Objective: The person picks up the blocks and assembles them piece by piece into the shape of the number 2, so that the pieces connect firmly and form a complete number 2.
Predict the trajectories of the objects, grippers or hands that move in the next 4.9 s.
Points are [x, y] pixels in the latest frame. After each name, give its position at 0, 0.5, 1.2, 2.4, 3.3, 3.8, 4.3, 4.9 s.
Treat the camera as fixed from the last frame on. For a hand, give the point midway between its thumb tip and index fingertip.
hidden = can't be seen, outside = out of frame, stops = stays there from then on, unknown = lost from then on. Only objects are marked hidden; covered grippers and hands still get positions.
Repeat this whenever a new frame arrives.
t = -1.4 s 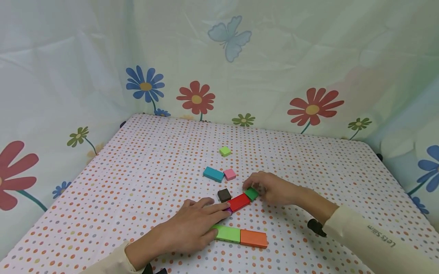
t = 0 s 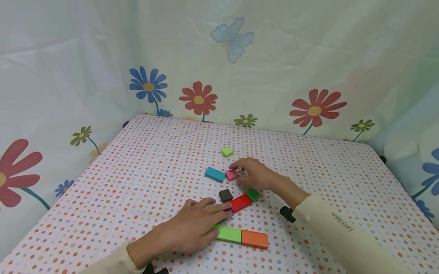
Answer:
small pink block: [231, 175] [231, 175] [236, 175] [252, 182] [256, 184] stops
right hand: [242, 175] [239, 176] [245, 175] [263, 184] [266, 186] [268, 187] [268, 187] [263, 182]

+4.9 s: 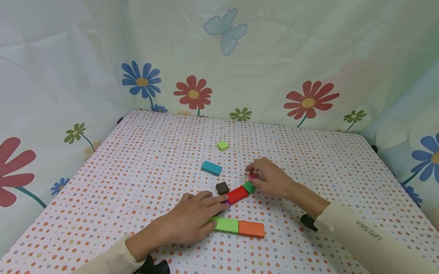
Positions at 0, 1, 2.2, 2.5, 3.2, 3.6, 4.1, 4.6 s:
small dark brown block: [222, 188] [222, 188] [223, 183] [226, 180] [246, 164] [251, 165] stops
right hand: [259, 175] [232, 183] [231, 186] [234, 182] [254, 166] [261, 168] stops

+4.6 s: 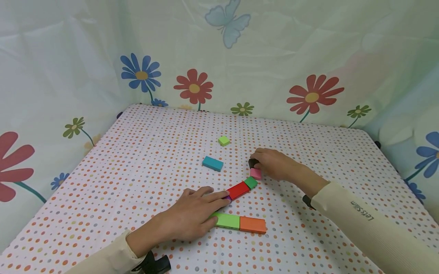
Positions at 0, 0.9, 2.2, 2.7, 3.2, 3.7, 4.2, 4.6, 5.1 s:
teal rectangular block: [213, 164] [213, 164] [213, 164] [212, 163] [215, 162] [226, 157] [235, 157] stops
right hand: [263, 164] [258, 162] [232, 165] [227, 166] [229, 164] [240, 158] [249, 157] stops

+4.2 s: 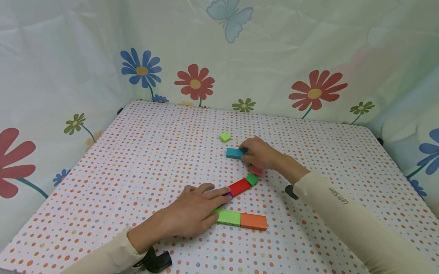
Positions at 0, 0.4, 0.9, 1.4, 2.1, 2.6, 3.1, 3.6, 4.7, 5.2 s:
right hand: [250, 154] [252, 155] [253, 155] [253, 155] [263, 157] [253, 182] [249, 202] [251, 205] stops

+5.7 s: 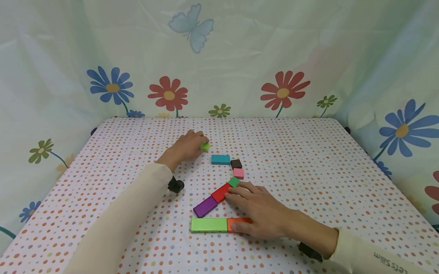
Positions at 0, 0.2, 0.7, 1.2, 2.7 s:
small lime green block: [205, 147] [205, 148] [200, 148] [202, 156] [205, 160]
left hand: [215, 146] [215, 148] [210, 148] [212, 157] [215, 162]

